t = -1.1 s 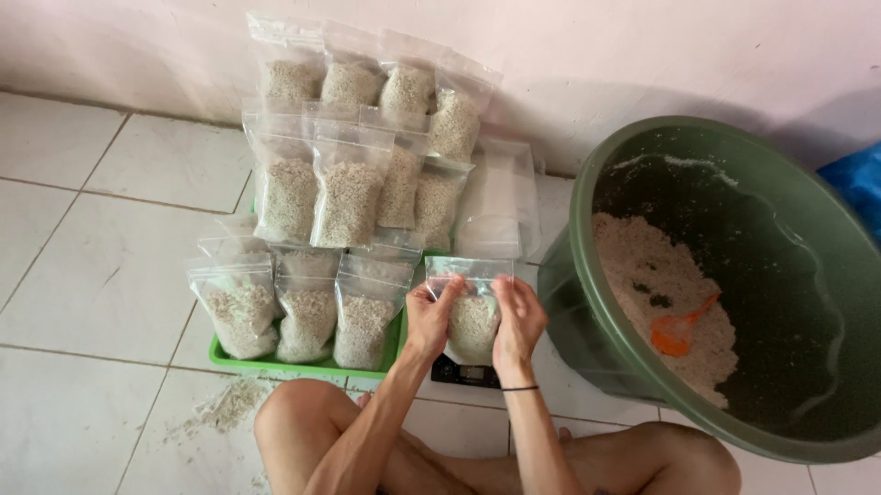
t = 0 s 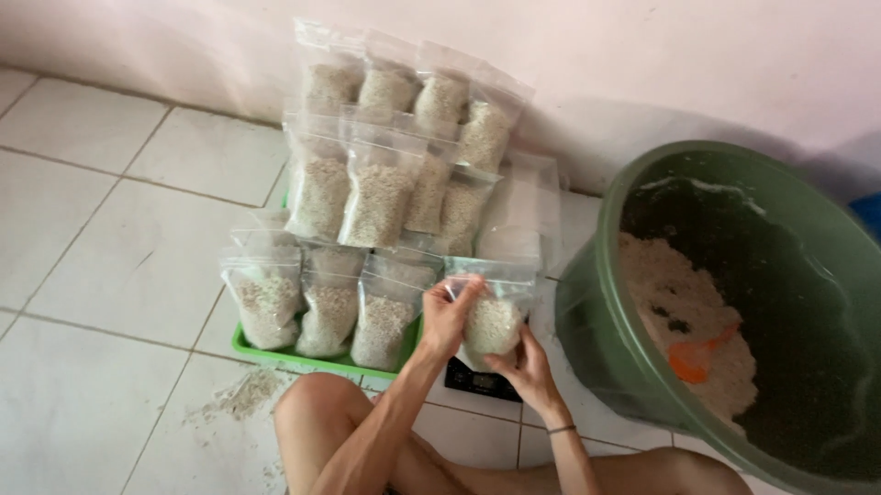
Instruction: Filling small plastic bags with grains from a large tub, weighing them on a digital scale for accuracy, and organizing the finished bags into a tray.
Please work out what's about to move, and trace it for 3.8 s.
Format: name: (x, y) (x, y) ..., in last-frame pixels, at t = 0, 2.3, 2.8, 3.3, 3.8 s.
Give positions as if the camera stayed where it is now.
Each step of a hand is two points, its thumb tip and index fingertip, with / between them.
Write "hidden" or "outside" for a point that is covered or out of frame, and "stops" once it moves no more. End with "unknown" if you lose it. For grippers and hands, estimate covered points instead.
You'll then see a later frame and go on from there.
clear zip bag filled with grains: (490, 319) (354, 65) (352, 75) stops
left hand: (479, 281)/(483, 287) (348, 103)/(347, 100) (506, 364)/(508, 369) (481, 364)/(492, 364) (482, 354)/(494, 351)
right hand: (487, 356)/(499, 317) (501, 344)/(501, 328) (508, 370)/(499, 354) (515, 301)/(510, 293) (517, 274)/(508, 263)

